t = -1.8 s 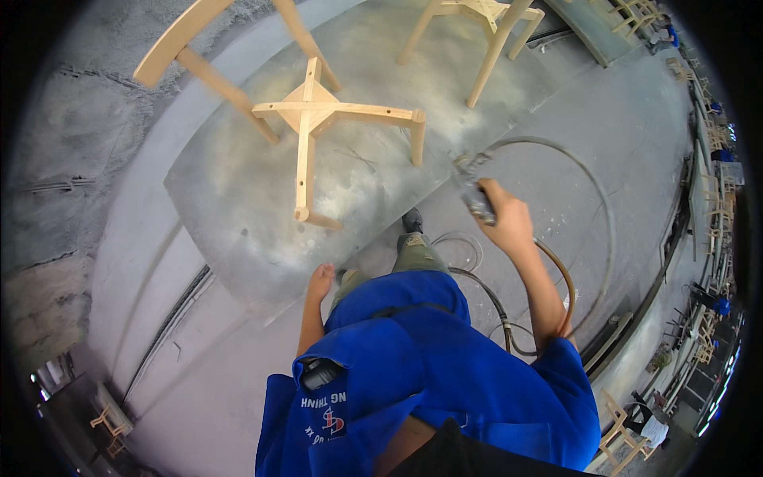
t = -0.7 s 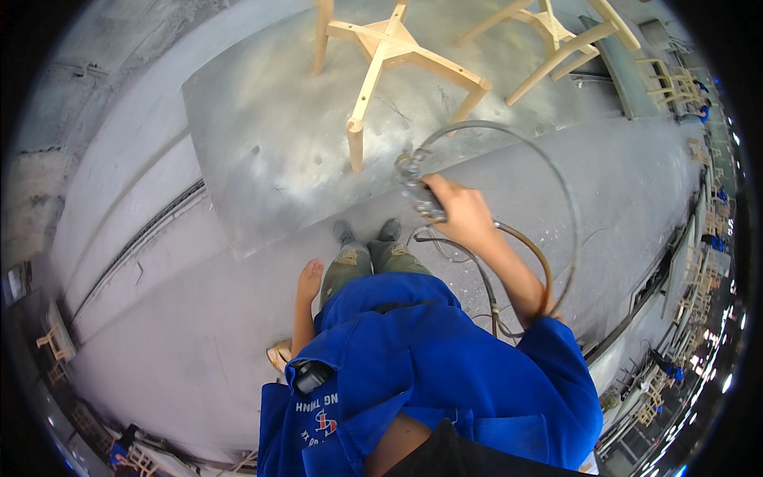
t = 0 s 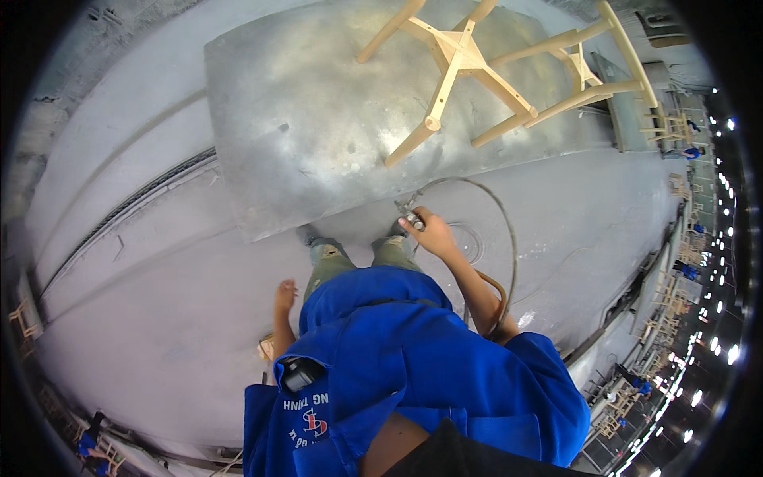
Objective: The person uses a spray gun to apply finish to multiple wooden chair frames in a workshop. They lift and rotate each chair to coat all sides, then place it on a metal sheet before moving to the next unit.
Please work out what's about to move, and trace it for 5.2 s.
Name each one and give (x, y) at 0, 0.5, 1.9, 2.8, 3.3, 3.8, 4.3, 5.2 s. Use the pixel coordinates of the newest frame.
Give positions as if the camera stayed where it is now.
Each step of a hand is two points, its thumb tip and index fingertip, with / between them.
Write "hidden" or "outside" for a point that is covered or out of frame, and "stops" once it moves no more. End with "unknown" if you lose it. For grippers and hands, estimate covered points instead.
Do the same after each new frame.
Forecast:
metal spray gun with hose: (409, 215) (405, 198) (508, 54) (397, 34) (450, 88) (559, 233) (570, 236) (586, 239)
left hand: (290, 278)/(294, 280) (235, 254)/(241, 256) (240, 313)/(245, 311) (256, 298)/(262, 297) (260, 279)/(265, 279) (296, 228)/(298, 231) (395, 225)/(386, 226) (548, 151)/(543, 152)
right hand: (403, 222)/(413, 214) (394, 203)/(415, 195) (497, 60)/(517, 59) (381, 43)/(405, 34) (438, 96)/(456, 89) (555, 239)/(563, 240) (441, 373)/(441, 376) (585, 237)/(583, 244)

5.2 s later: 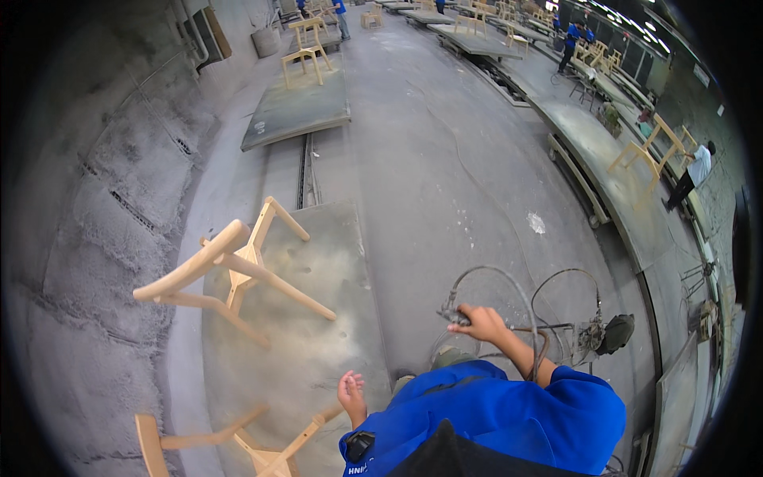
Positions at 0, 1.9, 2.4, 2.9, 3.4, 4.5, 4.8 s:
metal spray gun with hose: (455, 315) (284, 202) (303, 168) (352, 171) (338, 204) (325, 217) (306, 195)
wooden chair frame: (246, 265) (245, 260) (248, 281) (247, 295) (244, 296) (242, 289) (242, 289)
left hand: (350, 377)/(352, 371) (184, 304)/(172, 338) (163, 317)/(163, 344) (150, 319)/(152, 346) (141, 321)/(137, 335) (142, 317)/(137, 329) (136, 311)/(129, 326)
right hand: (452, 328)/(462, 313) (278, 189)/(283, 205) (298, 155)/(301, 175) (352, 159)/(352, 177) (346, 184)/(344, 206) (354, 207)/(318, 212) (341, 185)/(294, 189)

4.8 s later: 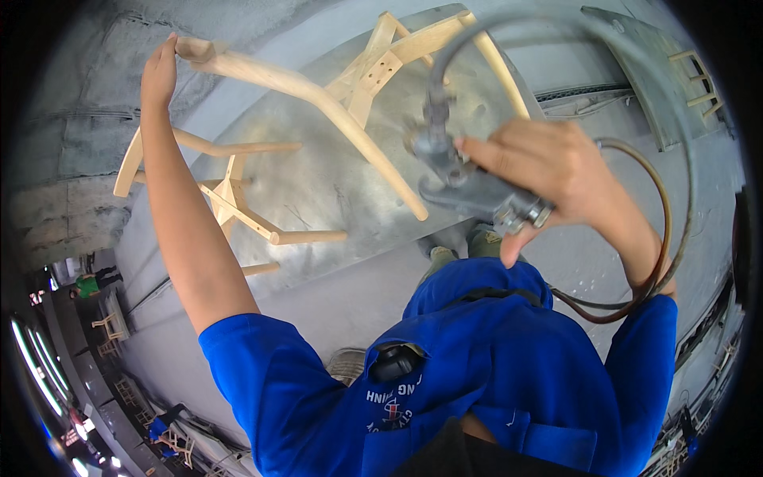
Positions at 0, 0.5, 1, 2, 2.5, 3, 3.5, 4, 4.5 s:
metal spray gun with hose: (465, 181) (488, 185) (447, 140) outside (536, 35) (614, 93) (616, 61) (612, 138) (600, 149)
wooden chair frame: (372, 72) (363, 72) (359, 78) (320, 90) (358, 55) (390, 25) (399, 35) (395, 20) (408, 17)
left hand: (173, 37)/(173, 36) (204, 31)/(175, 41) (215, 21)/(192, 26) (191, 31)/(185, 31) (179, 68)/(175, 58) (340, 82)/(287, 78) (448, 15)/outside (289, 38)/(277, 8) (400, 38)/(389, 18)
right hand: (503, 262)/(475, 145) (496, 207)/(486, 177) (460, 147)/(451, 129) outside (546, 8)/(528, 32) (623, 74)/(607, 90) (652, 68)/(610, 59) (651, 136)/(605, 130) (623, 139)/(593, 149)

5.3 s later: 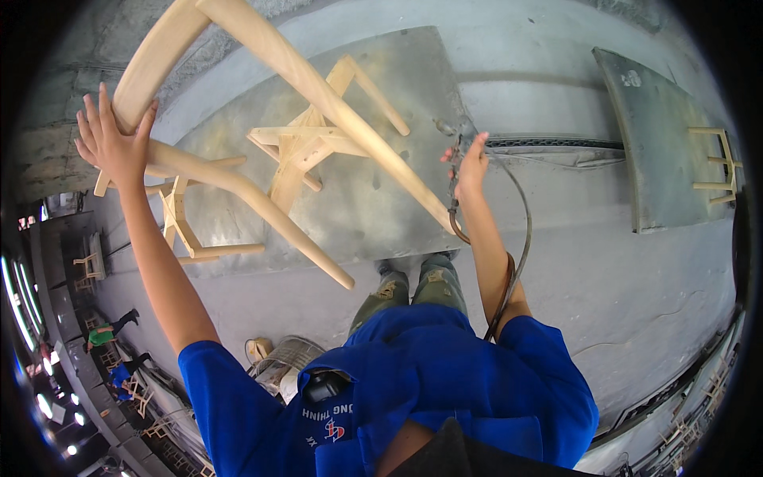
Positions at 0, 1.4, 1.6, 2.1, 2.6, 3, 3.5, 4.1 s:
metal spray gun with hose: (460, 151) (346, 215) (327, 193) (355, 148) (322, 156) (304, 185) (337, 163) (249, 161)
wooden chair frame: (308, 141) (264, 108) (265, 107) (266, 108) (262, 107) (260, 106) (264, 116) (287, 127)
left hand: (156, 100)/(109, 86) (290, 202)/(260, 191) (288, 201)/(258, 189) (287, 199)/(259, 187) (282, 193)/(254, 181) (282, 195)/(255, 183) (304, 222)/(279, 212) (328, 255)/(306, 240)
right hand: (487, 133)/(456, 143) (355, 207)/(342, 213) (347, 193)/(323, 196) (356, 152)/(350, 151) (321, 171)/(328, 151) (313, 195)/(313, 175) (334, 184)/(346, 162) (262, 209)/(270, 138)

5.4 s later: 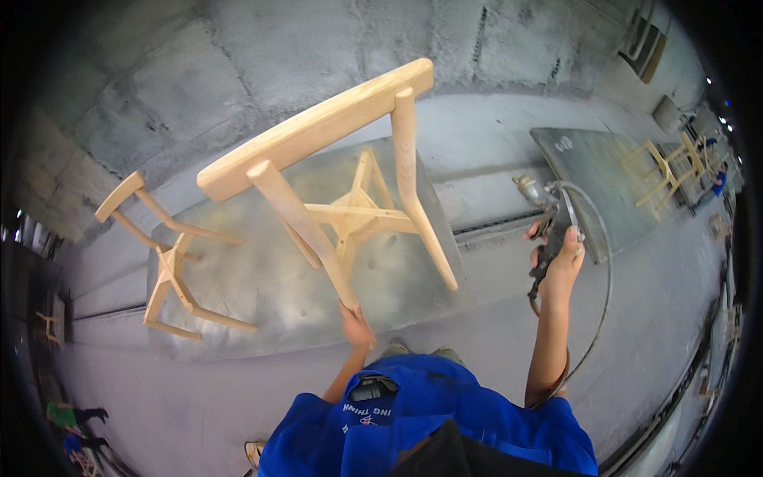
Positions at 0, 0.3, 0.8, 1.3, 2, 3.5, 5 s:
metal spray gun with hose: (554, 218) (579, 274) (513, 301) (454, 306) (464, 318) (460, 343) (560, 330)
wooden chair frame: (354, 215) (377, 200) (377, 198) (377, 198) (377, 198) (377, 198) (384, 260)
left hand: (358, 302)/(340, 295) (357, 274)/(344, 265) (330, 441)/(321, 436) (340, 407)/(335, 400) (300, 415)/(303, 417) (321, 399)/(323, 400) (431, 343)/(413, 309)
right hand: (578, 219)/(547, 214) (604, 276)/(567, 262) (529, 292)/(511, 299) (450, 310)/(456, 296) (460, 332)/(468, 306) (453, 381)/(459, 340) (560, 344)/(565, 321)

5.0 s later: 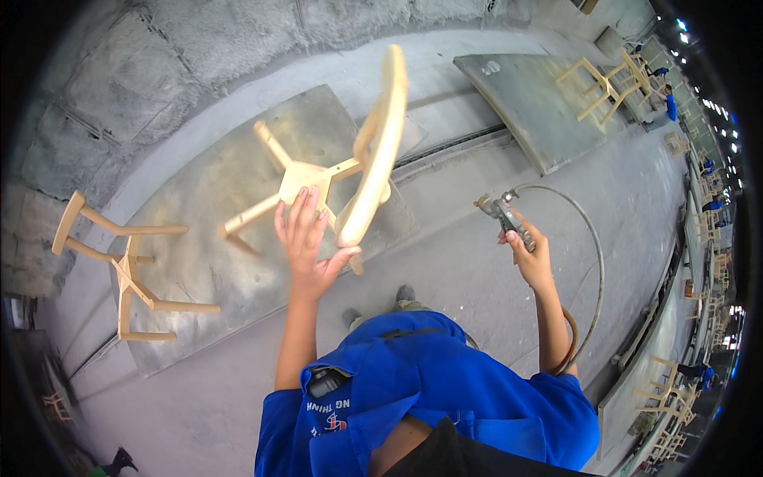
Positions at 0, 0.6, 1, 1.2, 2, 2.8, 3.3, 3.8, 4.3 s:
metal spray gun with hose: (503, 216) (484, 158) (468, 161) (444, 194) (380, 245) (322, 229) (322, 226) (409, 217) (415, 257)
wooden chair frame: (305, 185) (305, 152) (305, 152) (305, 152) (305, 152) (298, 160) (298, 156) (298, 160) (286, 216)
left hand: (359, 243)/(327, 206) (337, 242)/(324, 230) (348, 417)/(340, 414) (351, 400)/(343, 395) (282, 358)/(277, 354) (277, 213)/(273, 222) (276, 214)/(273, 225) (290, 223)/(286, 235) (306, 293)/(304, 298)
right hand: (507, 229)/(507, 207) (492, 175)/(489, 146) (482, 152)/(464, 165) (455, 180)/(444, 193) (389, 235)/(377, 249) (334, 220)/(320, 229) (327, 217)/(321, 226) (412, 219)/(404, 224) (415, 264)/(419, 263)

